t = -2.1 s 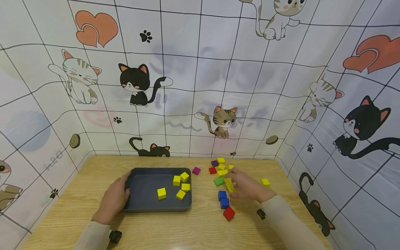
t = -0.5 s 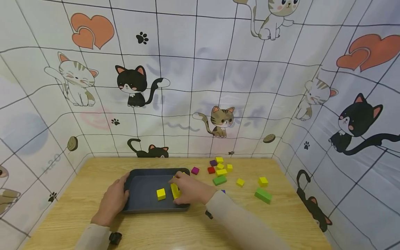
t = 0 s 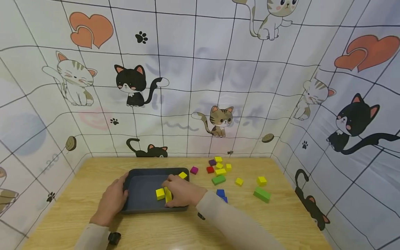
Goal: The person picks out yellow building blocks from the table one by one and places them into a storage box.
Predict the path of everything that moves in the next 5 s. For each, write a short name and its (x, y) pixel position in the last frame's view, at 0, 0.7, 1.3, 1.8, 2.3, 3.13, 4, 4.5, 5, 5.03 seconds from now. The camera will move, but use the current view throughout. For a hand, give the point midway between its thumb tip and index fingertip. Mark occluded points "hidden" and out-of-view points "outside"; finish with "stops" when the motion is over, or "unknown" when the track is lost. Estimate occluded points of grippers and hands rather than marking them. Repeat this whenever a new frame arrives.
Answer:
yellow rectangular block: (220, 172) (220, 172) (220, 172) (220, 172) (220, 172) (219, 171) (209, 173) (192, 182) (182, 191) (181, 192)
right hand: (166, 197) (173, 189) (200, 172) (218, 169) (221, 172) (219, 172) (208, 174) (192, 185) (180, 195) (180, 195)

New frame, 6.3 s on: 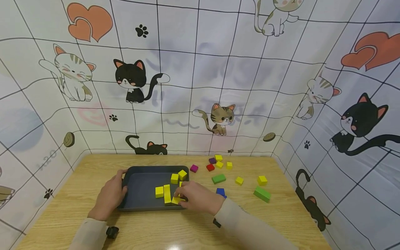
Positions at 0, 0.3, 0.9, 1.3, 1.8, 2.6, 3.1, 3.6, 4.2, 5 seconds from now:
yellow triangular block: (218, 158) (218, 158) (218, 158) (218, 158) hidden hidden (217, 161) (215, 161) (212, 161) (171, 170)
right hand: (179, 203) (179, 202) (182, 192) (192, 180) (209, 166) (217, 161) (217, 165) (219, 168) (210, 165) (171, 174)

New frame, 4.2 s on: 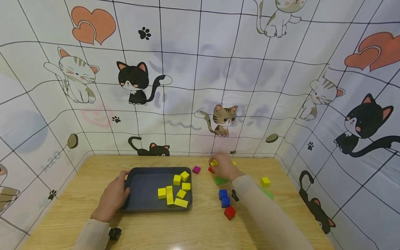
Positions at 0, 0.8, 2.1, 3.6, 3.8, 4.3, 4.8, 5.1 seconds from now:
yellow triangular block: (214, 162) (174, 172) (169, 180) stops
right hand: (213, 166) (173, 175) (168, 181) (227, 162) (232, 163) stops

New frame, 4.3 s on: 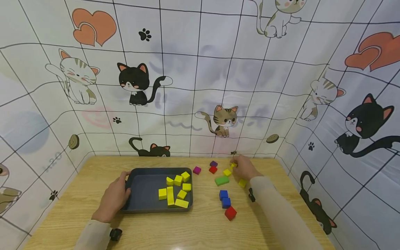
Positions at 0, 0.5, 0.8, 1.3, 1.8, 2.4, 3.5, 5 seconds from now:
small yellow cube: (234, 165) (233, 165) (231, 166) (218, 167) (194, 176) (177, 186) stops
right hand: (234, 166) (234, 166) (232, 166) (218, 168) (194, 178) (176, 188) (186, 185) (225, 173)

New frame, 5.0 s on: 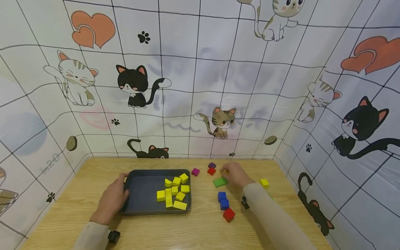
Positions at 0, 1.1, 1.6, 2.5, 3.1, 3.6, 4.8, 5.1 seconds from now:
small flat yellow block: (224, 173) (218, 166) (190, 171) (172, 174) stops
right hand: (224, 175) (215, 169) (190, 173) (171, 177) (173, 178) (180, 178) (233, 175) (237, 182)

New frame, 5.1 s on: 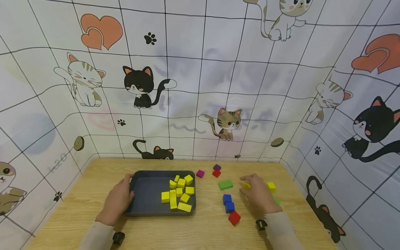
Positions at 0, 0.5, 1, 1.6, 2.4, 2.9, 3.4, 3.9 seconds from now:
flat square yellow block: (246, 185) (246, 187) (246, 187) (242, 182) (204, 187) (175, 201) (166, 206) (165, 207)
right hand: (242, 185) (246, 188) (246, 188) (241, 184) (203, 189) (174, 204) (165, 207) (166, 207)

